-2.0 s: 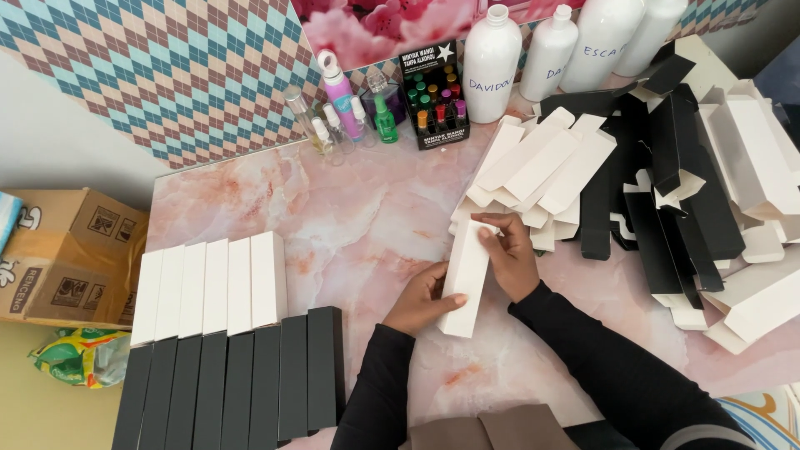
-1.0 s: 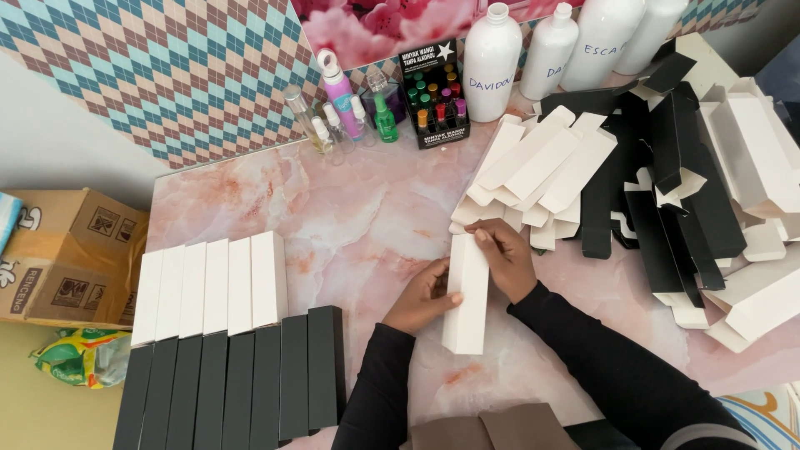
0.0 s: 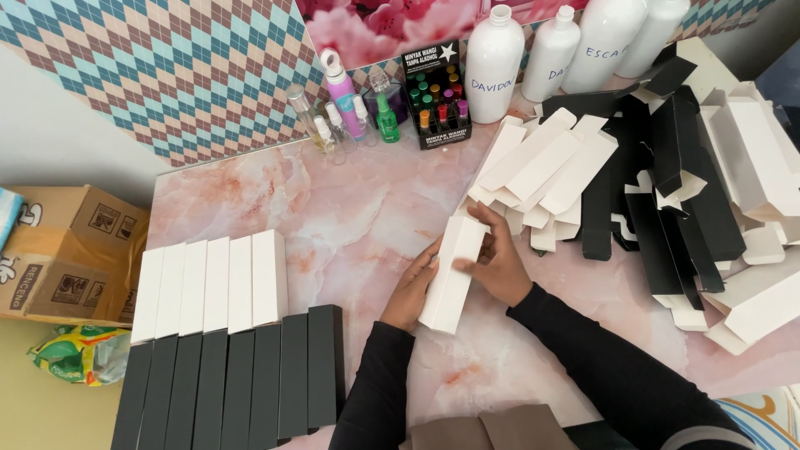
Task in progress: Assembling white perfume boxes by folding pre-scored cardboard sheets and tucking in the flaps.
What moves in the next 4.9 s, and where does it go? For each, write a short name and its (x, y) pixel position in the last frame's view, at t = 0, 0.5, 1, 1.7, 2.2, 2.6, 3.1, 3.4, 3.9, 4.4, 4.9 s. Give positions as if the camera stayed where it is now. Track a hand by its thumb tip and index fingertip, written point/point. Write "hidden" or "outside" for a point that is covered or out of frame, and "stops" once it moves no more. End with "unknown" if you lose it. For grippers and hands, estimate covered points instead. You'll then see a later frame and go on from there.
assembled white perfume box: (452, 275) (457, 276) (451, 272) (451, 264) (461, 272) (469, 269) (461, 248) (464, 254) (479, 250) (463, 261) (412, 261)
left hand: (433, 259)/(442, 234) (453, 272)/(446, 237) (433, 259)/(445, 242) (439, 260)/(444, 238) (443, 263)/(456, 249) (447, 268)/(448, 238) (435, 260)/(452, 240) (433, 259)/(454, 245) (442, 265)/(451, 244) (463, 297)/(458, 267) (417, 312)/(415, 268)
right hand: (453, 265)/(480, 205) (487, 226)/(473, 219) (448, 279)/(480, 204) (470, 244)/(478, 205) (468, 246)/(484, 216) (501, 219)/(501, 222) (460, 260)/(505, 200) (479, 237)/(511, 199) (491, 227)/(509, 205) (478, 242)/(490, 209) (433, 273)/(454, 220)

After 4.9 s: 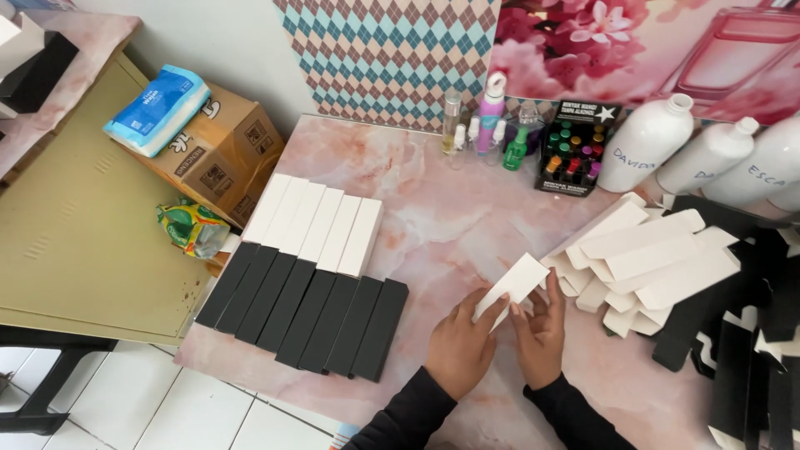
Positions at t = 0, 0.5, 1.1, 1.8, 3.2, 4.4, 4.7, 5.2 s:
assembled white perfume box: (509, 291) (419, 216) (385, 238) (380, 236) (383, 245) stops
flat white carton with open flaps: (640, 235) (640, 235) (640, 235) (640, 235) (640, 235) (506, 343) stops
left hand: (487, 333)/(505, 297) (406, 251)/(413, 210) (382, 262)/(383, 232) (390, 260)/(395, 214) (601, 294)/(633, 266) (509, 368)/(492, 319) (499, 361)/(496, 312) (515, 372)/(504, 318)
right hand: (516, 307)/(553, 272) (416, 234)/(430, 196) (381, 245)/(390, 214) (397, 252)/(392, 228) (653, 292)/(655, 273) (506, 347)/(530, 307) (496, 347)/(532, 303) (505, 340)/(515, 347)

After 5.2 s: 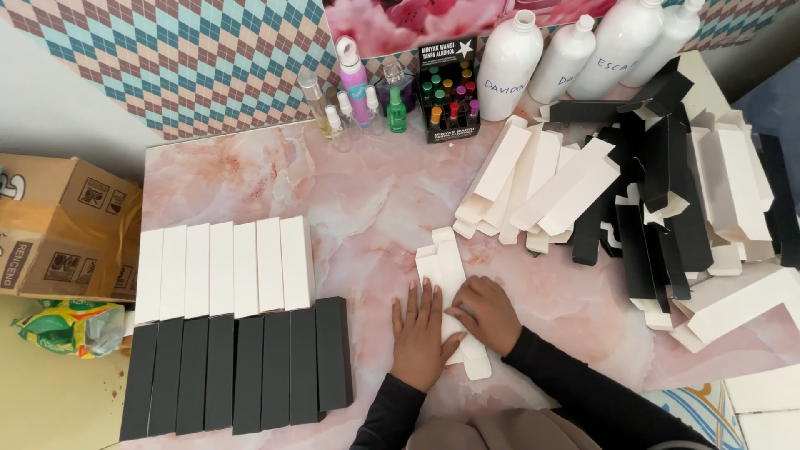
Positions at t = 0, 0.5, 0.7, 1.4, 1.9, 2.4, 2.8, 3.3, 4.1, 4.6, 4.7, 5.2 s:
left hand: (466, 331)/(438, 287) (463, 328)/(443, 287) (478, 335)/(440, 285) (481, 335)/(455, 285) (481, 335)/(455, 286) (483, 341)/(452, 286) (482, 341)/(440, 281) (481, 340)/(436, 282) (456, 326)/(438, 285) (442, 287)/(427, 261) (443, 284)/(426, 258) (450, 265)/(421, 238)
right hand: (447, 308)/(458, 309) (436, 255)/(454, 261) (450, 287)/(469, 293) (462, 248)/(471, 256) (474, 312)/(486, 316) (482, 326)/(470, 316) (458, 289)/(443, 277) (451, 270)/(433, 252) (471, 332)/(459, 330) stops

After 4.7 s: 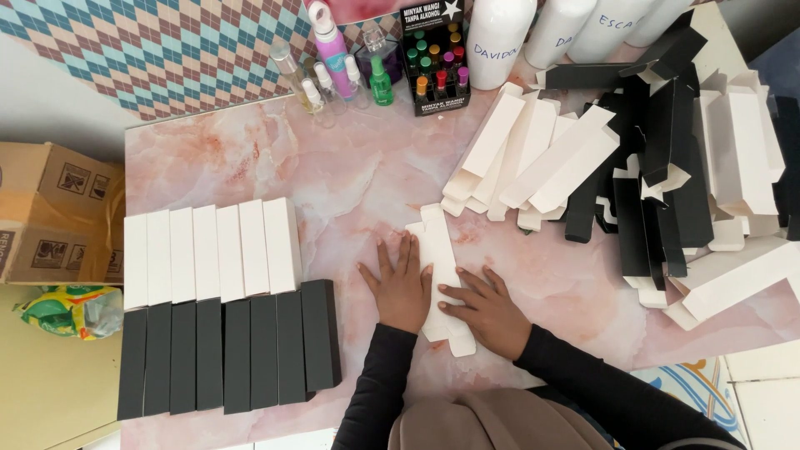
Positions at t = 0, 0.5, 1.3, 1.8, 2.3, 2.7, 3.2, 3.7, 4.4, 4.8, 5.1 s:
left hand: (430, 265)/(412, 238) (436, 246)/(407, 218) (435, 244)/(428, 219) (434, 243)/(427, 220) (433, 246)/(424, 220) (417, 269)/(403, 245) (423, 286)/(423, 262) (436, 287)/(425, 259) stops
right hand: (458, 313)/(446, 310) (459, 313)/(446, 309) (447, 233)/(454, 235) (462, 292)/(469, 293) (470, 332)/(477, 334) (464, 298)/(463, 276) (448, 295)/(448, 265) (445, 295)/(447, 276) (439, 233)/(448, 234) (447, 259)/(459, 262) (457, 314)/(469, 318)

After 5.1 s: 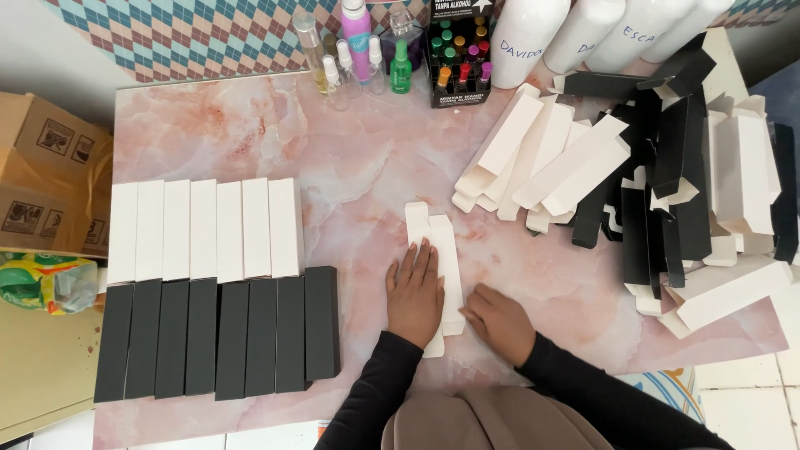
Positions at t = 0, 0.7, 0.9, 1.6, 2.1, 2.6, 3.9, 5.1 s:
flat white carton with open flaps: (436, 279) (435, 283) (436, 282) (436, 278) (437, 279) (439, 279) (439, 309) (443, 310)
left hand: (442, 277)/(434, 250) (441, 279)/(429, 250) (439, 275)/(430, 251) (441, 274)/(424, 245) (444, 271)/(418, 237) (448, 273)/(418, 239) (422, 265)/(415, 250) (433, 270)/(417, 249)
right hand: (462, 311)/(474, 315) (431, 244)/(425, 236) (421, 232)/(416, 218) (416, 230)/(417, 222) (429, 249)/(424, 236) (442, 244)/(444, 223) (439, 257)/(437, 256) (438, 256)/(435, 263)

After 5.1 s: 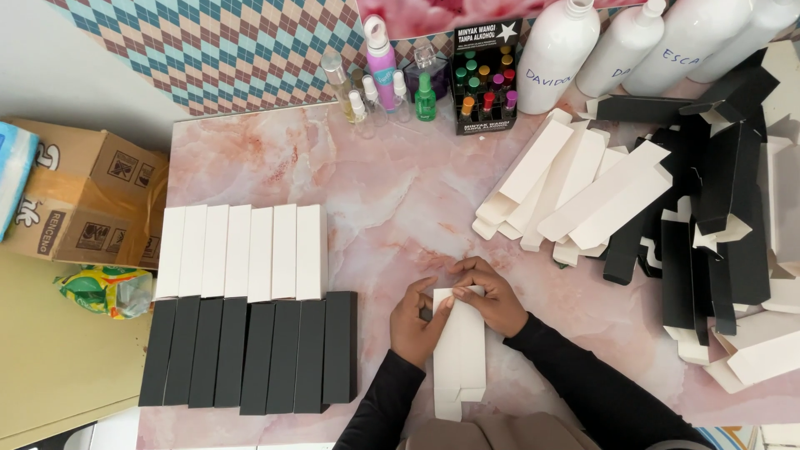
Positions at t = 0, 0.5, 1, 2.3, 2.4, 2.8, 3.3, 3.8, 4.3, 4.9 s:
flat white carton with open flaps: (459, 344) (458, 345) (457, 348) (454, 326) (452, 331) stops
left hand: (450, 302)/(435, 279) (446, 302)/(433, 278) (446, 307)/(437, 274) (450, 314)/(437, 279) (446, 305)/(431, 269) (445, 304)/(424, 267) (439, 295)/(441, 285) (439, 290)/(436, 287) (437, 292)/(435, 293) (446, 300)/(432, 295)
right hand: (455, 289)/(453, 294) (452, 290)/(450, 295) (450, 293)/(448, 299) (459, 296)/(457, 256) (455, 305)/(450, 254) (463, 290)/(458, 288) (458, 291)/(456, 271) (456, 287)/(460, 291) (454, 288)/(451, 285) (452, 286)/(452, 287)

